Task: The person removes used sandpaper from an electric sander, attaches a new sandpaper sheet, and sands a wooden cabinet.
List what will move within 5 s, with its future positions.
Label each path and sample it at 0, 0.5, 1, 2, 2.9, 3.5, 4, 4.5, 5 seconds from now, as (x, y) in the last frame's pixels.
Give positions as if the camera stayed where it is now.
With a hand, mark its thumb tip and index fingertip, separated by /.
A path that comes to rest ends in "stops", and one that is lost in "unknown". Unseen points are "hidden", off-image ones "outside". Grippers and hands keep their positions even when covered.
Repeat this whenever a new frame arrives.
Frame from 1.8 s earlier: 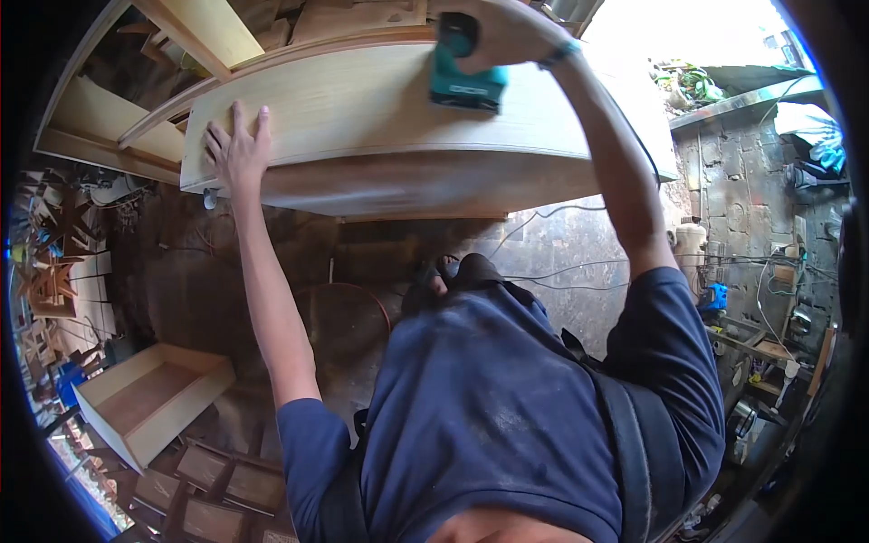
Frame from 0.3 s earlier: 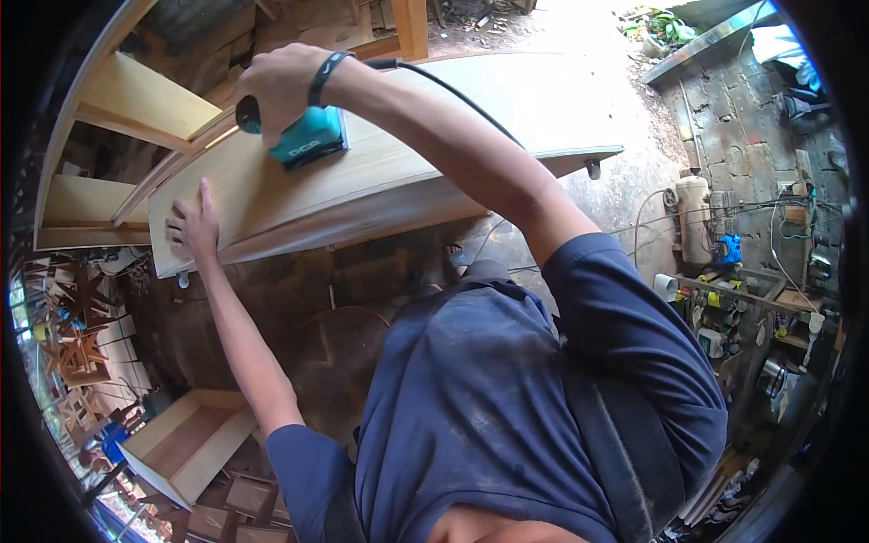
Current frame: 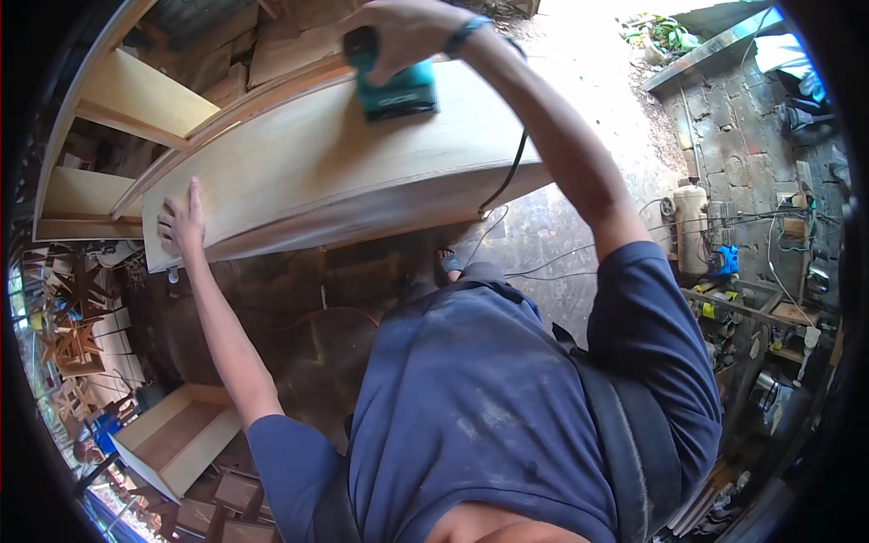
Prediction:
teal electric sander: (392, 81) (519, 61) (558, 58) (499, 54) (545, 46) (533, 42) (550, 43) (451, 69) (557, 55)
right hand: (367, 80)/(339, 48) (533, 55)/(511, 19) (560, 54)/(533, 10) (500, 47)/(475, 14) (549, 42)/(531, 12) (541, 40)/outside (548, 39)/outside (453, 60)/(420, 23) (552, 37)/(567, 20)

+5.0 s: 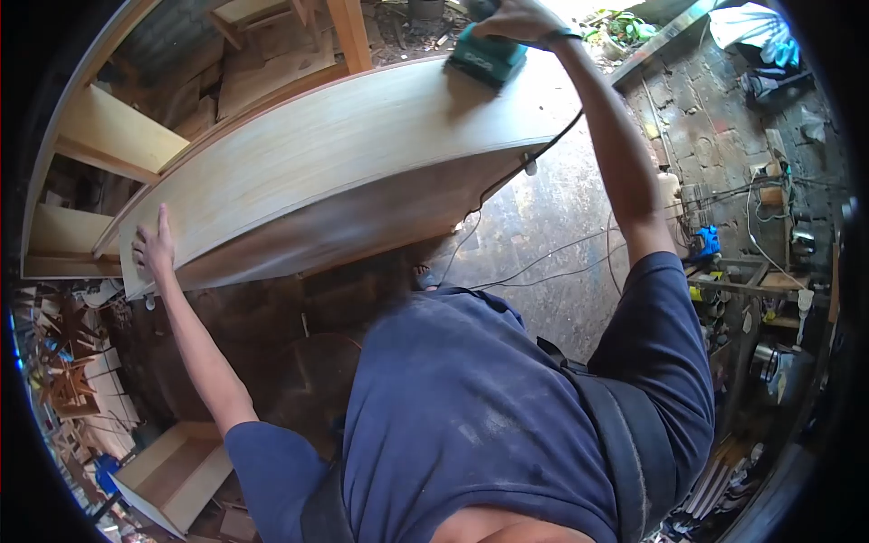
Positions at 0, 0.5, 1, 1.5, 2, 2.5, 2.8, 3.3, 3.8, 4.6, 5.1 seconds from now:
teal electric sander: (486, 49) (466, 51) (480, 44) (364, 70) (271, 106) (361, 70) (267, 114) (157, 197) (123, 222) (120, 225) (123, 215)
right hand: (477, 32)/(492, 14) (462, 31)/(476, 14) (459, 25)/(460, 4) (350, 62)/(328, 29) (244, 106)/(225, 81) (349, 60)/(330, 32) (249, 110)/(229, 84) (141, 198)/(127, 175) (109, 227)/(97, 208) (108, 229)/(95, 211) (111, 223)/(97, 199)

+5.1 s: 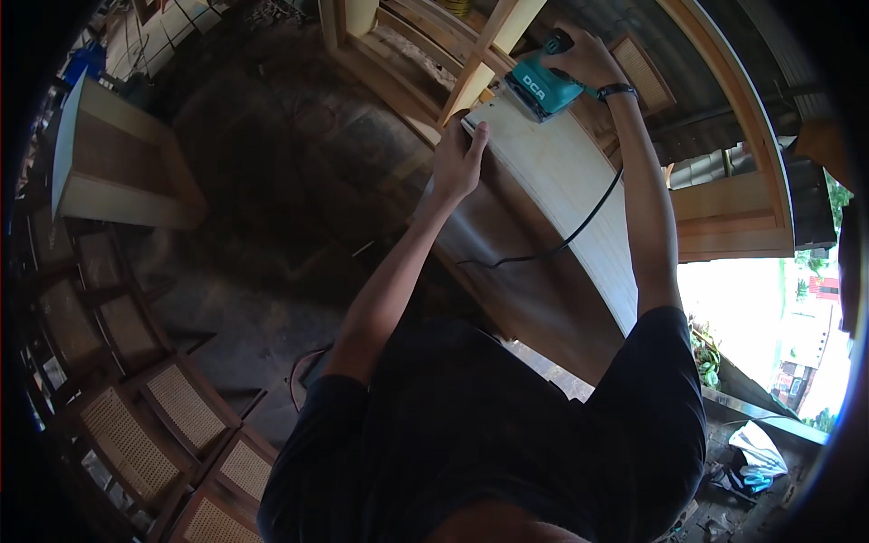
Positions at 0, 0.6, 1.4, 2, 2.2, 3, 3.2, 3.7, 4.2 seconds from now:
teal electric sander: (545, 80) (525, 73) (510, 93) (491, 88) (493, 97) (487, 100) (489, 115) (511, 137) (587, 203)
left hand: (483, 125)/(474, 119) (482, 123)/(470, 112) (486, 143)/(469, 118) (486, 148)/(468, 124) (484, 149)/(468, 124) (483, 155)/(469, 126) (487, 155)/(472, 124) (478, 156)/(465, 128) (465, 145)/(454, 121)
right hand: (537, 60)/(553, 25) (521, 50)/(534, 17) (505, 75)/(520, 39) (473, 51)/(499, 8) (470, 86)/(501, 38) (474, 87)/(510, 58) (466, 82)/(503, 51) (497, 109)/(523, 47) (580, 188)/(614, 124)

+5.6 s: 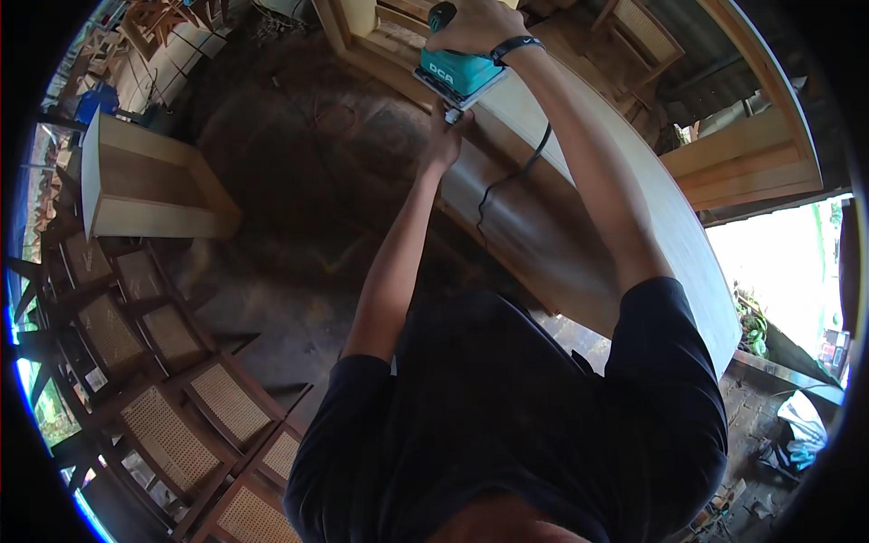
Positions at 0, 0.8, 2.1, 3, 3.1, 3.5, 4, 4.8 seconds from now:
teal electric sander: (456, 65) (481, 95) (664, 237) (590, 184) (571, 161) (475, 92) (523, 122) (577, 163)
left hand: (470, 109)/(454, 89) (465, 121)/(454, 92) (458, 106)/(443, 92) (469, 112)/(457, 102) (470, 113)/(459, 102) (473, 122)/(455, 95) (477, 111)/(460, 97) (426, 88)/(415, 85)
right hand: (428, 47)/outside (467, 70)/(495, 20) (667, 229)/(693, 182) (592, 165)/(607, 132) (570, 143)/(584, 107) (470, 77)/(478, 35) (526, 108)/(528, 65) (587, 167)/(587, 133)

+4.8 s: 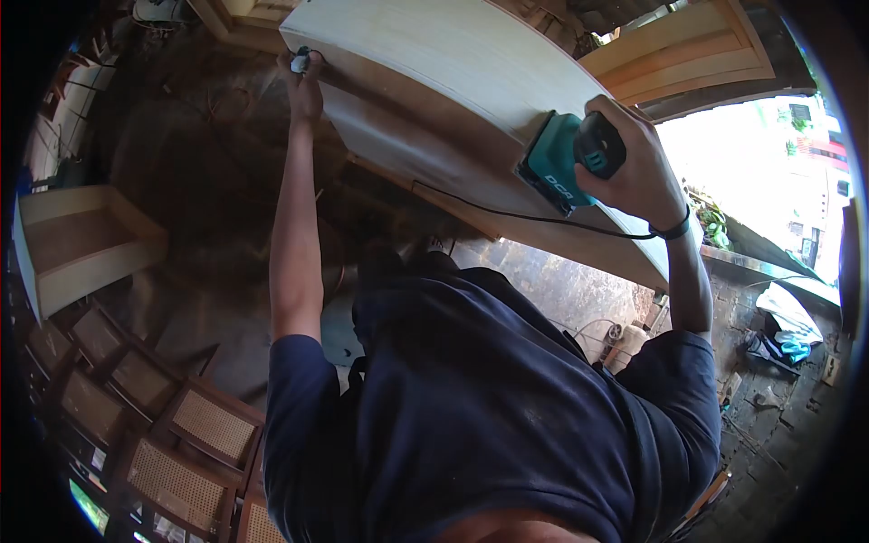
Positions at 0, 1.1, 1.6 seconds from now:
teal electric sander: (570, 160) (578, 194) (559, 173)
left hand: (316, 50)/(302, 47) (392, 78)/(363, 61) (274, 51)/(265, 46)
right hand: (587, 166)/(588, 113) (593, 194)/(608, 105) (575, 184)/(583, 124)

